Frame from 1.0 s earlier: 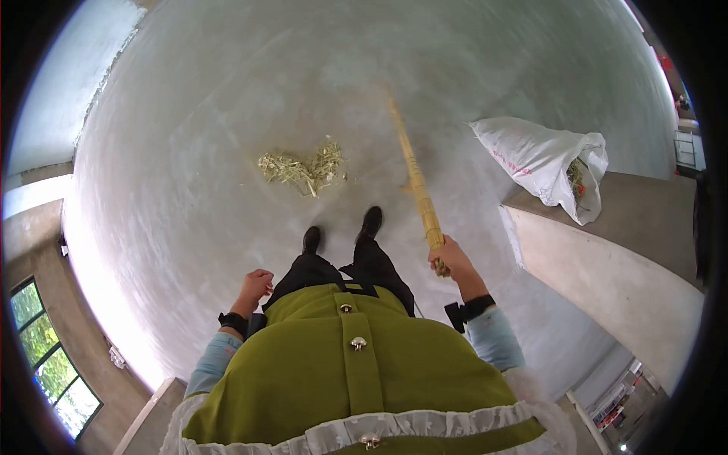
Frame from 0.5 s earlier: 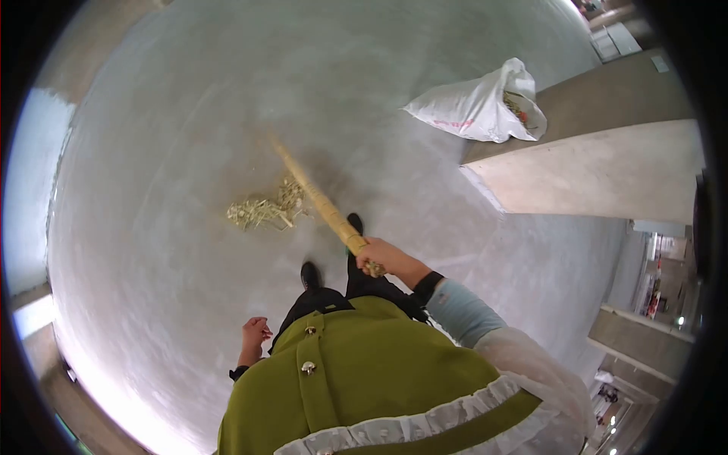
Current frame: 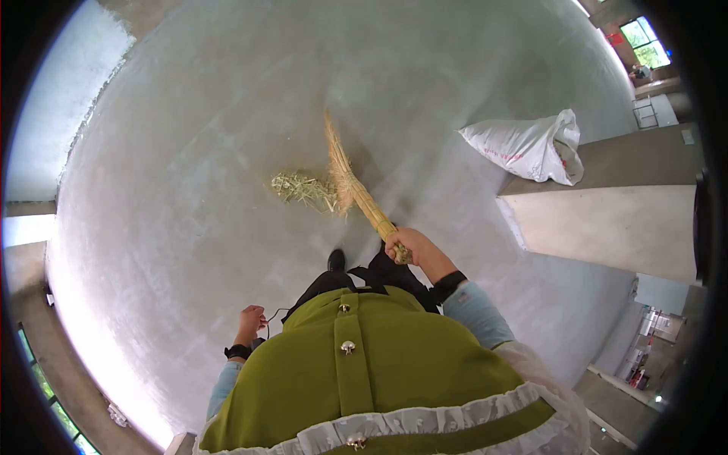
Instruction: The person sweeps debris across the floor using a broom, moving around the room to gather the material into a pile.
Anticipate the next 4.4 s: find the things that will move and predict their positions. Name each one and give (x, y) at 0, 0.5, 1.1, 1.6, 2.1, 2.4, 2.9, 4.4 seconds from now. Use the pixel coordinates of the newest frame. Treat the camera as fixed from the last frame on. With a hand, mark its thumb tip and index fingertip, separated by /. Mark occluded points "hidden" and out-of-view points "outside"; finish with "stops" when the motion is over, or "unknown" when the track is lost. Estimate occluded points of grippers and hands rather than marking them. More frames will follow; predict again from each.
straw broom: (356, 191) (445, 129) (415, 55) (352, 24) outside outside outside (207, 38)
left hand: (262, 310)/(264, 310) (282, 266)/(284, 267) (336, 179)/(338, 182) (331, 104)/(334, 107) (325, 81)/(327, 83) (356, 46)/(358, 49) (361, 38)/(363, 39) outside
right hand: (388, 246)/(388, 243) (450, 166)/(451, 165) (450, 89)/(444, 87) (403, 35)/(396, 37) outside outside outside (232, 12)/(229, 17)

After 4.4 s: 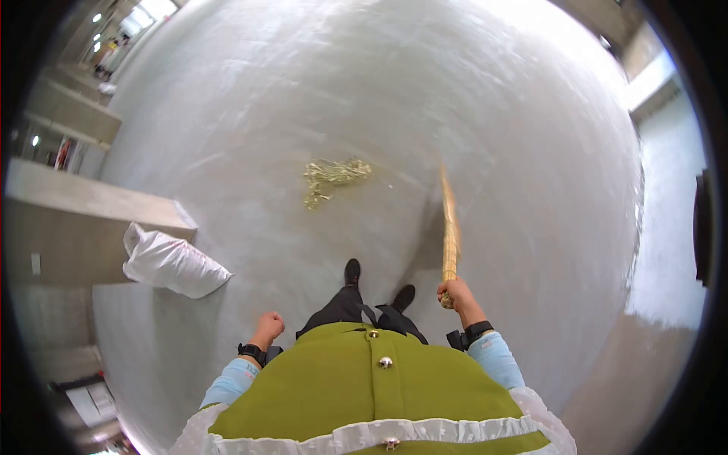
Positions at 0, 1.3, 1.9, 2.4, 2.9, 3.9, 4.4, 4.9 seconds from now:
straw broom: (450, 235) (355, 117) (362, 48) (303, 42) (298, 23) (249, 59) (220, 64) (239, 68)
left hand: (280, 324)/(283, 325) (283, 238)/(285, 237) (310, 173)/(311, 173) (283, 110)/(284, 110) (296, 114)/(299, 114) (270, 81)/(272, 80) (310, 67)/(311, 67) (294, 60)/(296, 60)
right hand: (438, 289)/(440, 281) (380, 138)/(382, 138) (382, 62)/(383, 61) (342, 35)/(339, 40) (318, 23)/(319, 22) (276, 42)/(274, 43) (244, 45)/(245, 48) (255, 41)/(255, 46)

